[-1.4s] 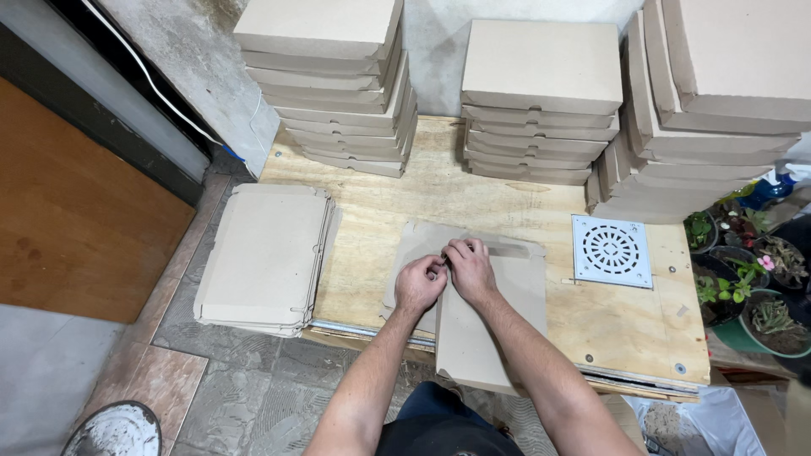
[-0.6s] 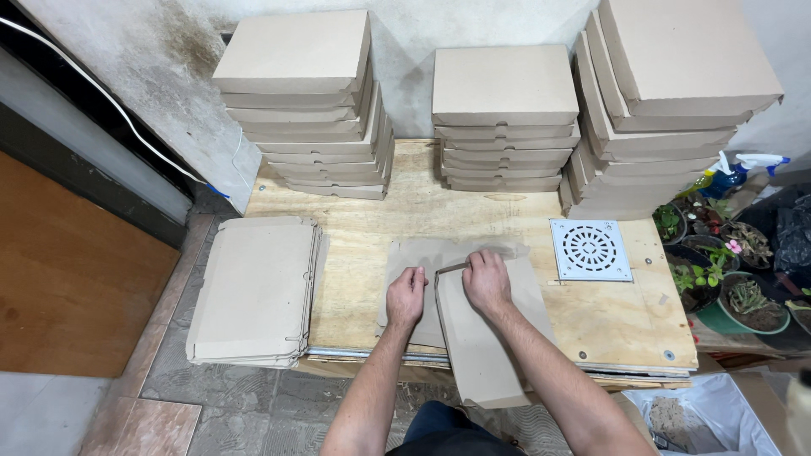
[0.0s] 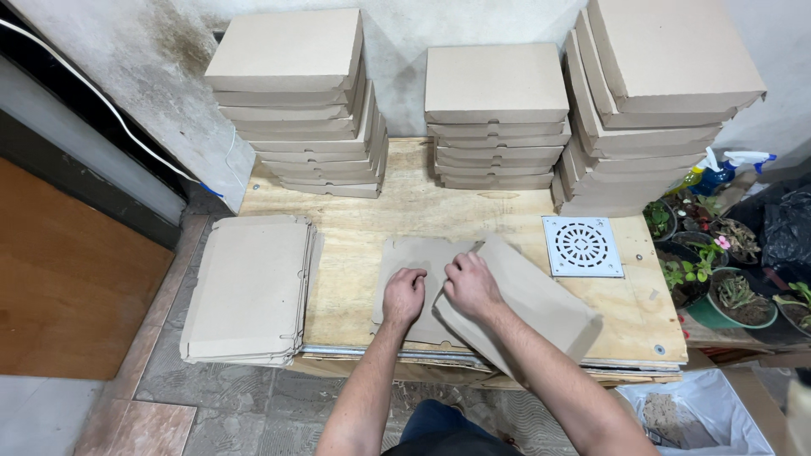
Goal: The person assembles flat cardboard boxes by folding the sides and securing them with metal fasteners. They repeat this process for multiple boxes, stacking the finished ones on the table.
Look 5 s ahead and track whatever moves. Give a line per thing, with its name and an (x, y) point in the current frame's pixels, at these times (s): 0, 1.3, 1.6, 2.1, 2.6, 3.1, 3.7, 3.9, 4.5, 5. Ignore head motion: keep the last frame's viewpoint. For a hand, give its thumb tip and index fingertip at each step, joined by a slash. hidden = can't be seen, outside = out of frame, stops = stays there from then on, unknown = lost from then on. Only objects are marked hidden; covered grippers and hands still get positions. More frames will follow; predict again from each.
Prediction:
brown cardboard box base tray: (520, 310) (483, 303) (483, 302) (485, 307) (484, 310) (492, 312) (468, 316) stops
left hand: (421, 276)/(426, 272) (419, 279)/(429, 266) (418, 280)/(428, 267) (419, 280)/(428, 267) (420, 280)/(422, 273) (408, 264)/(421, 268) (417, 263)/(419, 266) (430, 278)/(425, 265) stops
right hand: (447, 280)/(452, 279) (438, 270)/(428, 246) (437, 271)/(430, 254) (437, 270)/(428, 261) (472, 271)/(469, 258) (446, 287)/(445, 283) (419, 330)/(417, 324) (430, 293)/(433, 291) (441, 268)/(438, 244) (441, 266)/(441, 242)

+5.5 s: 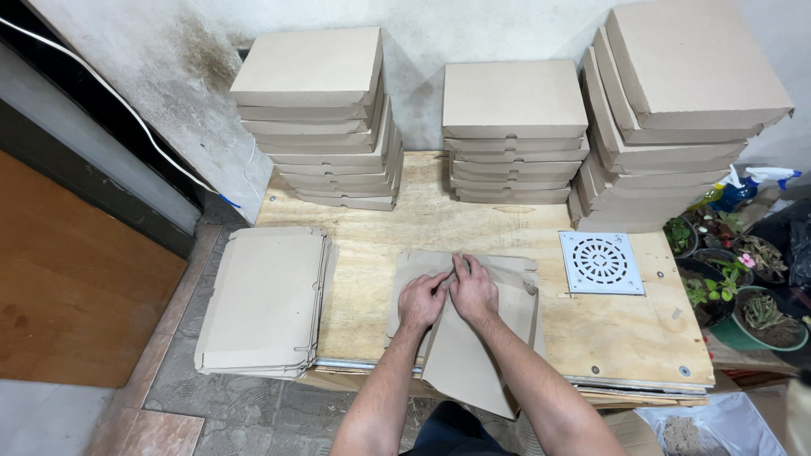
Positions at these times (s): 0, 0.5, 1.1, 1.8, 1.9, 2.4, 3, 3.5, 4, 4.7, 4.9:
brown cardboard box base tray: (480, 334) (482, 334) (481, 334) (483, 334) (488, 340) (560, 322) (612, 310) stops
left hand: (444, 287)/(448, 275) (446, 286)/(448, 277) (445, 288)/(449, 276) (422, 276)/(432, 279) (423, 276)/(432, 279) (434, 282)/(437, 287) (443, 291)/(439, 294) (429, 289)/(425, 284) (411, 290)/(394, 271) (406, 273)/(395, 254) (407, 272)/(400, 254)
right hand: (455, 281)/(454, 256) (457, 286)/(453, 265) (457, 285)/(448, 272) (435, 298)/(440, 280) (442, 306)/(443, 295) (493, 302)/(493, 300) (544, 281)/(544, 281) (474, 292)/(472, 281) (434, 285)/(433, 268) (425, 282)/(423, 259) (426, 282)/(422, 256)

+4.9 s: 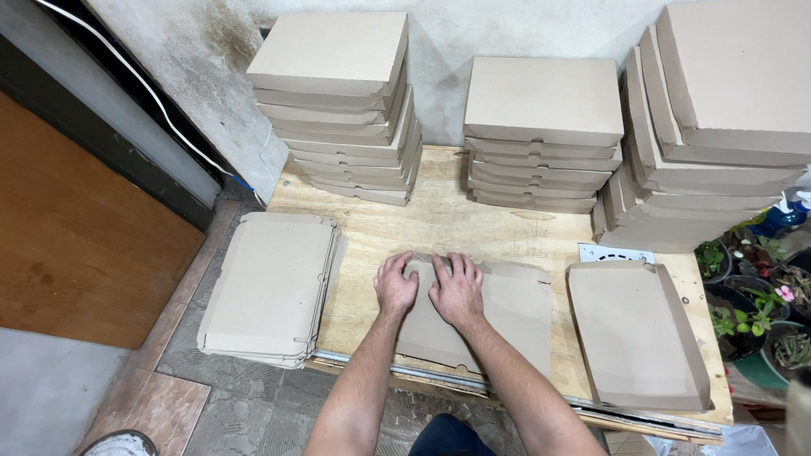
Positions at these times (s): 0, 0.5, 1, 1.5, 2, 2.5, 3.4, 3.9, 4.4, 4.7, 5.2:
notched brown cardboard box lid: (475, 317) (475, 318) (476, 318) (476, 319) (478, 318) (473, 318) (484, 320) (467, 317) (456, 327) stops
left hand: (417, 273)/(412, 253) (419, 277)/(419, 256) (420, 279)/(423, 256) (422, 276)/(422, 257) (430, 274)/(427, 256) (402, 268)/(399, 263) (391, 267)/(393, 271) (395, 267)/(395, 272) (400, 278)/(397, 268) stops
right hand: (436, 285)/(434, 257) (436, 285)/(434, 260) (436, 285)/(435, 260) (436, 285)/(434, 261) (437, 285)/(434, 261) (440, 284)/(441, 256) (436, 283)/(435, 270) (415, 336)/(412, 326) (411, 322)/(409, 313) (414, 295)/(416, 273) (411, 293)/(416, 263)

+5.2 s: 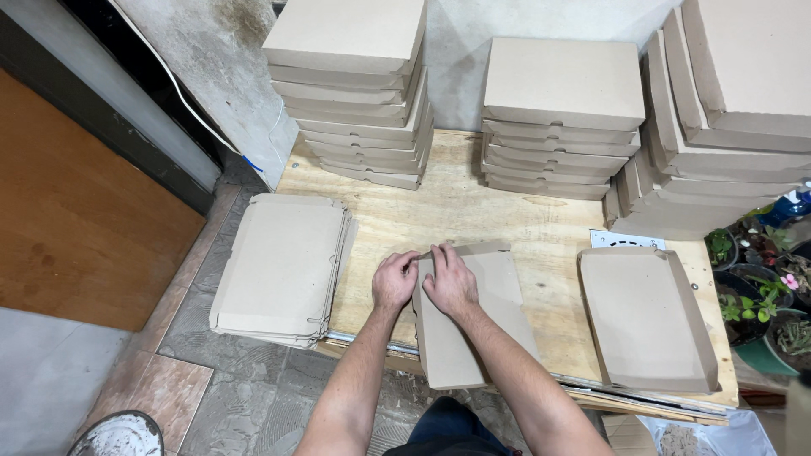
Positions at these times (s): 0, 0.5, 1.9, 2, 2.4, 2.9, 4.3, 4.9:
right hand: (428, 278)/(432, 248) (430, 276)/(433, 250) (435, 292)/(431, 273) (438, 286)/(436, 262) (435, 286)/(428, 263) (435, 285)/(428, 262) (435, 284)/(432, 263) (497, 254)/(491, 253)

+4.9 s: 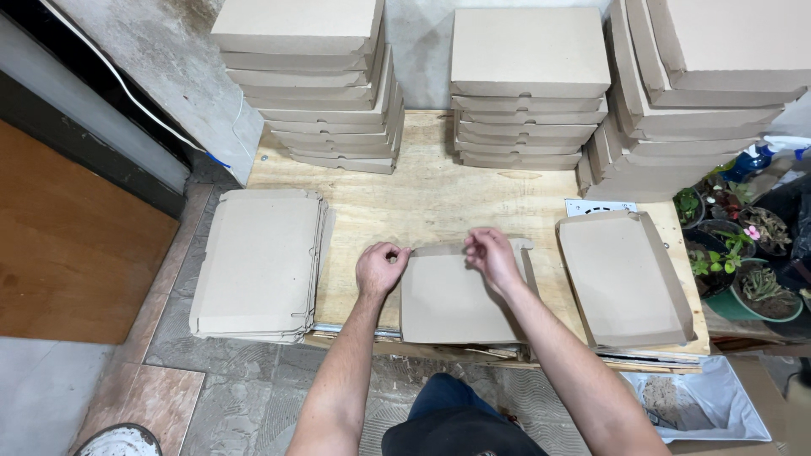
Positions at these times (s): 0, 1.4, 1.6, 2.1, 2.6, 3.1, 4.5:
right hand: (477, 233)/(470, 232) (510, 237)/(510, 234) (493, 241)/(496, 232) (497, 239)/(504, 228) (596, 225)/(546, 192) (598, 224)/(548, 186) (596, 205)/(548, 192)

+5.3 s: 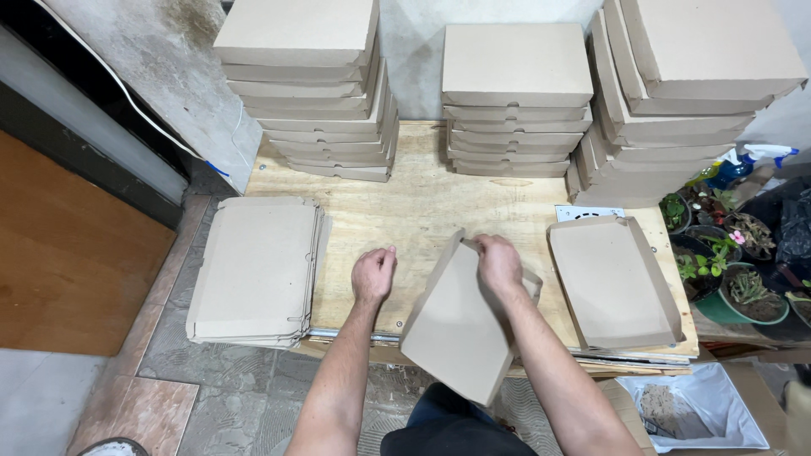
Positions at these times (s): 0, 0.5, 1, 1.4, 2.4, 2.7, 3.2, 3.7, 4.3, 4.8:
brown cardboard box base tray: (615, 282) (615, 282) (615, 282) (615, 282) (615, 282) (610, 285) (551, 274) (462, 266) (474, 271) (474, 271)
notched brown cardboard box lid: (470, 317) (461, 326) (462, 325) (462, 324) (473, 322) (476, 324) (425, 265) (423, 215) (489, 232) (476, 237)
left hand: (393, 247)/(393, 264) (410, 263)/(405, 257) (415, 265)/(416, 257) (419, 265)/(422, 254) (422, 273)/(422, 266) (430, 277)/(425, 270) (381, 215)/(379, 208) (443, 198)/(459, 179) (459, 213)/(466, 194) (412, 223)/(408, 191)
right hand: (482, 251)/(474, 242) (433, 263)/(428, 263) (435, 262)/(427, 262) (434, 260)/(427, 259) (455, 253)/(444, 249) (514, 250)/(521, 236) (504, 293)/(497, 279) (495, 242)/(493, 237) (550, 250)/(552, 235) (543, 245)/(541, 224)

